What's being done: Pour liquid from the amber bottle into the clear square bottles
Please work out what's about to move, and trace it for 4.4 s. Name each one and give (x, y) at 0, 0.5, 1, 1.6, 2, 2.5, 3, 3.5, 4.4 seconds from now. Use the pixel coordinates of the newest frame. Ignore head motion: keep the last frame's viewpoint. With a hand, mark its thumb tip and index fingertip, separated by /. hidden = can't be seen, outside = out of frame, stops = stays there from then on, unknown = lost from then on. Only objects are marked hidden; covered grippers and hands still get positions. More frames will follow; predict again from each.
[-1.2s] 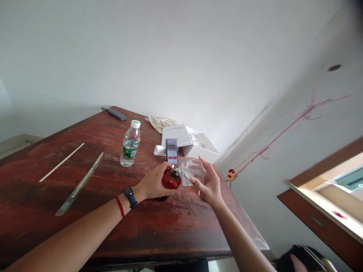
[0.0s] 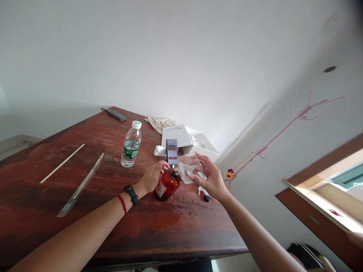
clear square bottle: (189, 169) (190, 168) (189, 168) (188, 166) (187, 165) (186, 164) stops
left hand: (162, 161)/(169, 170) (161, 159)/(167, 170) (173, 171)/(175, 168) (175, 173)/(176, 172) stops
right hand: (188, 175)/(193, 155) (188, 176)/(192, 154) (186, 176)/(190, 153) (186, 175)/(188, 152) (185, 174)/(186, 151) (183, 174)/(183, 151) (184, 174)/(183, 150) (185, 175)/(181, 149) (184, 173)/(180, 148)

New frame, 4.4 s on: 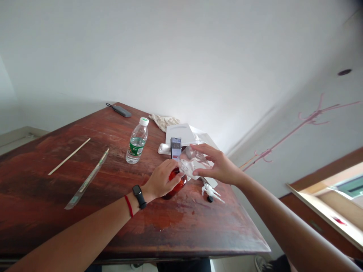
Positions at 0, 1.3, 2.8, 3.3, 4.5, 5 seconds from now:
clear square bottle: (192, 162) (192, 161) (191, 161) (192, 161) (194, 164) (193, 169)
left hand: (183, 172)/(182, 173) (182, 174)/(180, 174) (182, 174)/(181, 173) (182, 173)/(181, 174) (169, 158)/(176, 163) (172, 160)/(179, 164)
right hand: (191, 173)/(188, 147) (190, 173)/(186, 147) (189, 174)/(185, 147) (190, 173)/(186, 146) (194, 168)/(194, 157) (194, 172)/(193, 161)

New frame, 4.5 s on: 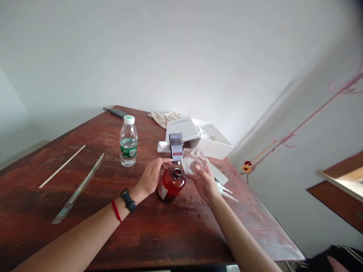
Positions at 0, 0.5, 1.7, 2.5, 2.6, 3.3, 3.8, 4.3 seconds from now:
clear square bottle: (194, 162) (194, 167) (195, 168) (195, 168) (195, 168) (194, 169) (190, 168) (187, 170)
left hand: (162, 158)/(173, 163) (166, 160)/(176, 163) (171, 162)/(176, 171) (174, 164)/(168, 165) (174, 166)/(168, 167) (173, 167)/(168, 166) (167, 166)/(163, 157) (168, 164)/(165, 159)
right hand: (194, 166)/(194, 153) (194, 170)/(193, 158) (192, 169)/(193, 160) (191, 171)/(194, 162) (191, 171)/(195, 162) (189, 173)/(194, 163) (184, 176)/(191, 157) (180, 180)/(186, 161)

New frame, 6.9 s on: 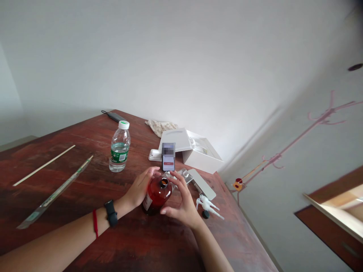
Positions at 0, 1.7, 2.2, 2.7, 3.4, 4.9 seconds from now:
amber bottle: (158, 195) (159, 200) (162, 194) (177, 186) (186, 190) (186, 184)
clear square bottle: (168, 178) (168, 178) hidden hidden (162, 184) (162, 190)
left hand: (153, 168)/(160, 170) (167, 177)/(159, 187) unknown
right hand: (160, 213)/(167, 179) (150, 222)/(161, 180) (151, 218)/(162, 181) (171, 201)/(175, 175) (187, 196)/(183, 176) (182, 182)/(189, 173)

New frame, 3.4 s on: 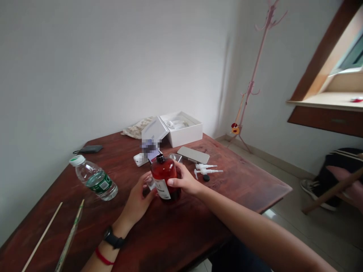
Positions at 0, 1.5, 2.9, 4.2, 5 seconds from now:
amber bottle: (165, 179) (172, 169) (171, 171) (164, 179) (164, 179)
clear square bottle: (151, 184) (152, 190) (154, 192) (140, 181) (142, 182)
left hand: (157, 187)/(153, 173) (158, 197)/(154, 173) (162, 197)/(158, 176) (149, 181)/(140, 171) (151, 183)/(142, 171)
right hand: (166, 184)/(161, 167) (167, 170)/(171, 157) (166, 172)/(169, 164) (159, 185)/(164, 165) (159, 186)/(164, 165)

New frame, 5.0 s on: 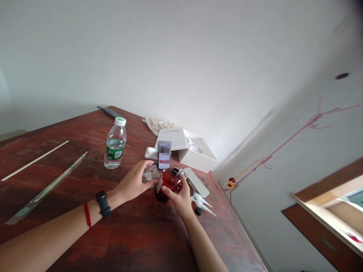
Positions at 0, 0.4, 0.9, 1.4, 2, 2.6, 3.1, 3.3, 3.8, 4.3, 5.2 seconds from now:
amber bottle: (169, 185) (169, 184) (169, 184) (180, 184) (191, 206) (186, 205) stops
clear square bottle: (151, 175) (151, 174) (150, 172) (156, 181) (161, 202) stops
left hand: (155, 180)/(154, 165) (155, 180)/(154, 165) (155, 174)/(150, 158) (161, 189)/(159, 167) (166, 223)/(171, 190) (165, 226)/(172, 190) (165, 224)/(171, 181) (166, 224)/(171, 188) (167, 224)/(170, 193) stops
right hand: (162, 188)/(173, 172) (162, 187)/(173, 172) (161, 191)/(172, 171) (170, 189)/(184, 173) (182, 217)/(189, 187) (180, 224)/(181, 188) (181, 224)/(181, 187) (182, 225)/(180, 189) (185, 227)/(180, 192) (187, 226)/(179, 192) (189, 225)/(178, 192)

